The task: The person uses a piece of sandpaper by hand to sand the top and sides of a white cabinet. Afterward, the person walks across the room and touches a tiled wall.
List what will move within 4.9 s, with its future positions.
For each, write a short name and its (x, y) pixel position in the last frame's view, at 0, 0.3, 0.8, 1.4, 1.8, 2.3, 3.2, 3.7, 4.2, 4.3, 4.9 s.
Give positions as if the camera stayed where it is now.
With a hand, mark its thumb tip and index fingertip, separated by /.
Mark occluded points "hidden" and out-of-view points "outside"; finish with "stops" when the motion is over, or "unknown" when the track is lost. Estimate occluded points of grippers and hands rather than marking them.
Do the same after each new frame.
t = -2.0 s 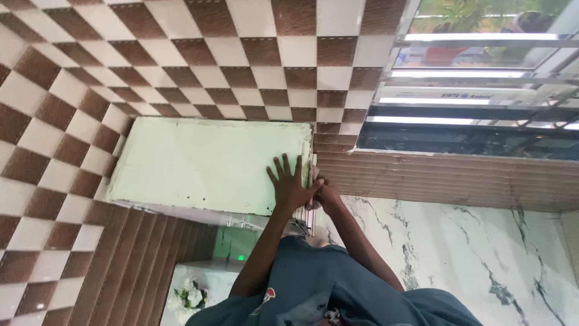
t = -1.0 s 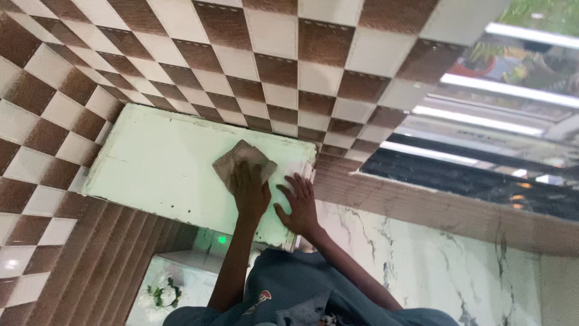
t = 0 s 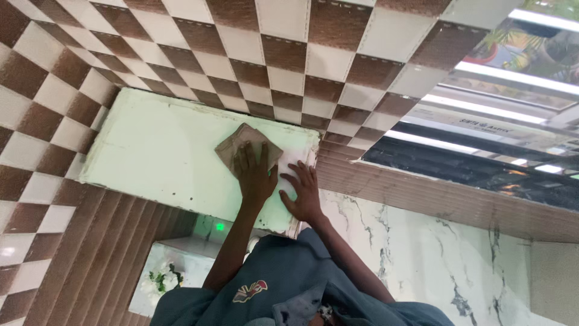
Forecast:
right hand: (282, 193)/(283, 175) (282, 194)/(283, 178) (284, 196)/(285, 181) (288, 200)/(288, 185) stops

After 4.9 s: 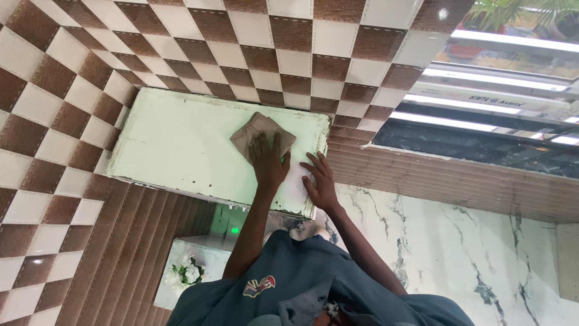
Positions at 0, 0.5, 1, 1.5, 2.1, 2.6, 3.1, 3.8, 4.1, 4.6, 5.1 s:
folded brown sandpaper: (261, 139) (262, 138) (261, 140) (262, 139) (261, 149) (256, 138) (240, 143) (150, 165) (138, 169) (118, 158) (122, 143)
left hand: (288, 150)/(276, 132) (288, 152)/(275, 133) (287, 152)/(275, 133) (288, 152)/(276, 132) (286, 162)/(274, 142) (286, 152)/(272, 132) (267, 158)/(255, 138) (185, 163)/(164, 150) (171, 163)/(146, 154) (144, 151)/(126, 146) (139, 135)/(117, 128)
right hand: (304, 178)/(302, 165) (305, 178)/(302, 165) (305, 179)/(302, 165) (306, 179)/(302, 165) (299, 181)/(300, 165) (298, 178)/(299, 164) (291, 176)/(296, 165) (284, 173)/(295, 161) (284, 177)/(294, 164) (279, 189)/(292, 174) (279, 186)/(289, 172)

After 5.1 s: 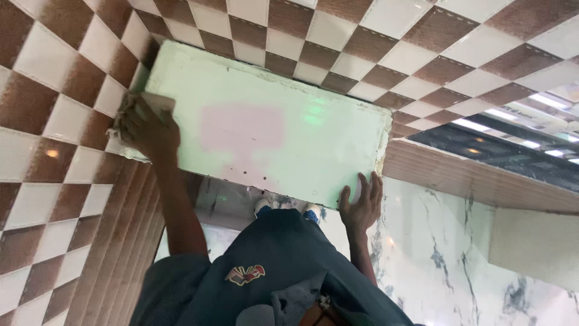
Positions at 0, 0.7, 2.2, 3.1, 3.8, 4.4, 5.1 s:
folded brown sandpaper: (145, 118) (147, 110) (135, 122) (155, 51) (155, 51) (157, 52) (139, 116)
left hand: (166, 109)/(136, 97) (156, 106)/(130, 99) (138, 112)/(138, 121) (165, 39)/(164, 53) (166, 40)/(161, 53) (165, 41)/(162, 53) (147, 109)/(136, 107)

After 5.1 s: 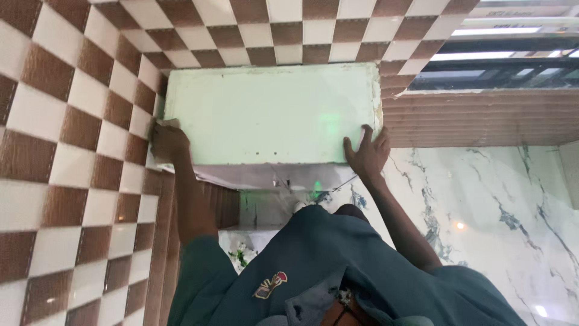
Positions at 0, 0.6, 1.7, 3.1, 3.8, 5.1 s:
folded brown sandpaper: (164, 134) (232, 209) (296, 229) (484, 222) (532, 190) outside
left hand: (168, 126)/(160, 128) (220, 193)/(218, 196) (312, 223)/(302, 222) (499, 239)/(488, 228) (553, 201)/(538, 193) outside
right hand: (345, 141)/(365, 125) (353, 222)/(363, 205) (350, 221)/(353, 216) (515, 297)/(504, 296) outside outside

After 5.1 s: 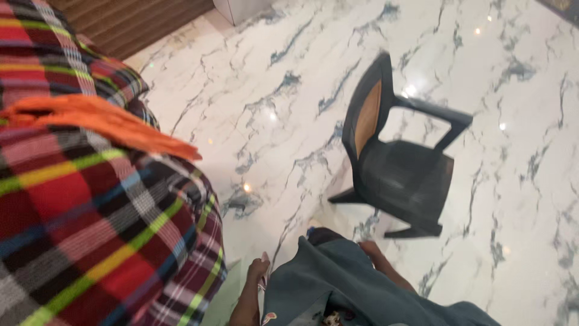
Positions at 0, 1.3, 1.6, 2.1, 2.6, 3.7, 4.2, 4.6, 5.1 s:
folded brown sandpaper: (264, 269) (241, 118) (238, 75) (245, 34) (209, 34) outside outside outside outside
left hand: (273, 251)/(265, 255) (249, 109)/(245, 120) (245, 68)/(237, 76) (250, 26)/(247, 37) (212, 23)/(208, 35) outside outside outside outside
right hand: (348, 238)/(350, 240) (312, 136)/(314, 143) (297, 81)/(299, 90) (280, 49)/(286, 56) (259, 13)/(265, 19) outside outside outside outside

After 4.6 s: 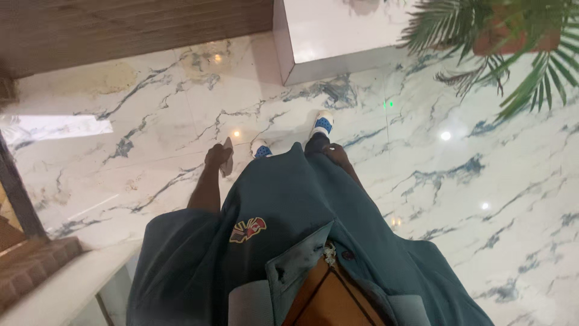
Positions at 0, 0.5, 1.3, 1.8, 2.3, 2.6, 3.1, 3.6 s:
folded brown sandpaper: (227, 157) (280, 133) (311, 80) (298, 28) (310, 17) outside (337, 1) outside
left hand: (234, 148)/(224, 146) (290, 133)/(279, 133) (312, 78)/(302, 76) (295, 17)/(299, 27) (308, 13)/(306, 6) outside outside outside
right hand: (319, 145)/(320, 145) (363, 103)/(359, 106) (363, 86)/(361, 91) (309, 31)/(305, 39) (315, 8)/(316, 3) outside (315, 12)/outside outside

